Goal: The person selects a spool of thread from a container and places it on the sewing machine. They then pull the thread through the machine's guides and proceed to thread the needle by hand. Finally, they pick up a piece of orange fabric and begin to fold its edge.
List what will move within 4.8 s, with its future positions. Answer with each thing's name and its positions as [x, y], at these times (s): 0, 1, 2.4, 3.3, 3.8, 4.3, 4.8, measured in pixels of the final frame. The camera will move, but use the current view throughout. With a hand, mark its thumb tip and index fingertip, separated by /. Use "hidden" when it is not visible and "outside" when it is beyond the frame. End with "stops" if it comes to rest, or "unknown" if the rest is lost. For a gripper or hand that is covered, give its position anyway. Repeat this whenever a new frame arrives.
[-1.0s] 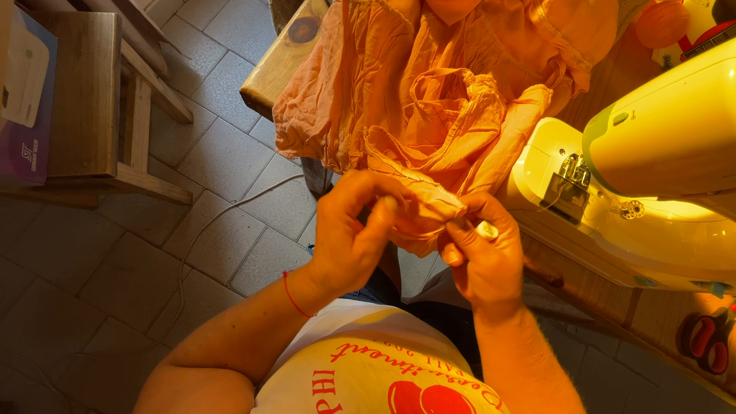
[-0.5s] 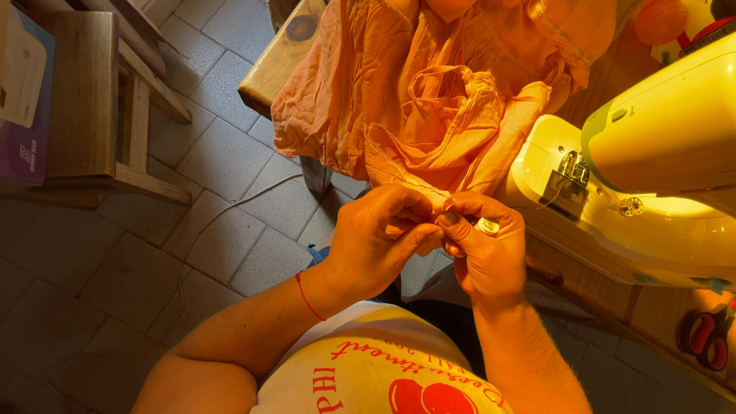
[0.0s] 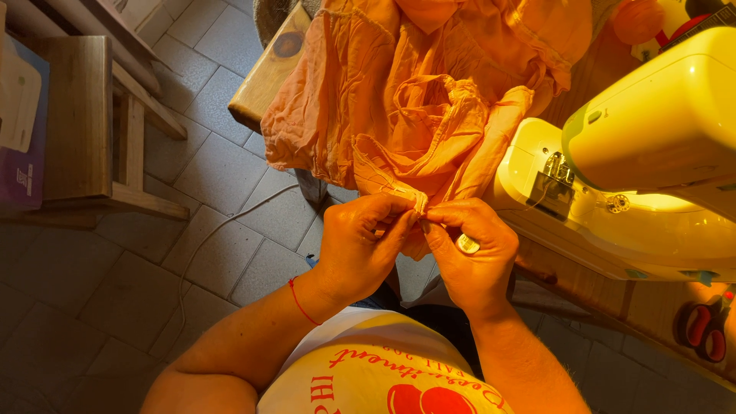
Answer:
orange fabric garment: [419, 108] [442, 106] [416, 103] [405, 104] [403, 106] [406, 104] [408, 108]
spool of pink thread: [467, 244] [454, 229] [482, 243] [457, 244] [465, 251] [468, 246] [461, 228]
left hand: [413, 211]/[417, 207] [452, 83]/[435, 64] [431, 199]/[427, 196] [433, 198]/[439, 170] [419, 192]/[418, 136] [408, 198]/[411, 161] [431, 207]/[425, 209]
right hand: [423, 216]/[428, 213] [426, 213]/[422, 212] [455, 200]/[466, 222] [441, 207]/[437, 208] [448, 212]/[444, 203] [458, 206]/[452, 203] [454, 185]/[446, 185]

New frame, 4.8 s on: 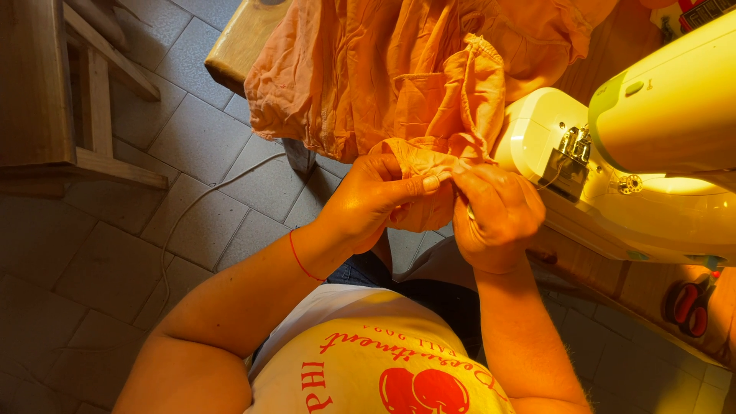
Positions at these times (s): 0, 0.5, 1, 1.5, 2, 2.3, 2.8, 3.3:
spool of pink thread: [470, 212] [509, 201] [486, 188] [478, 195] [467, 184] stops
left hand: [436, 186]/[428, 188] [451, 190]/[420, 207] [464, 203]/[427, 212] [460, 181]/[440, 201] [464, 196]/[466, 197] [453, 189]/[453, 190] [447, 183]/[444, 183] [458, 181]/[453, 171]
right hand: [465, 165]/[456, 164] [508, 205]/[517, 158] [494, 184]/[500, 171] [481, 187]/[486, 175] [469, 192]/[490, 189] [460, 190]/[485, 187] [470, 197]/[479, 162] [463, 197]/[477, 162]

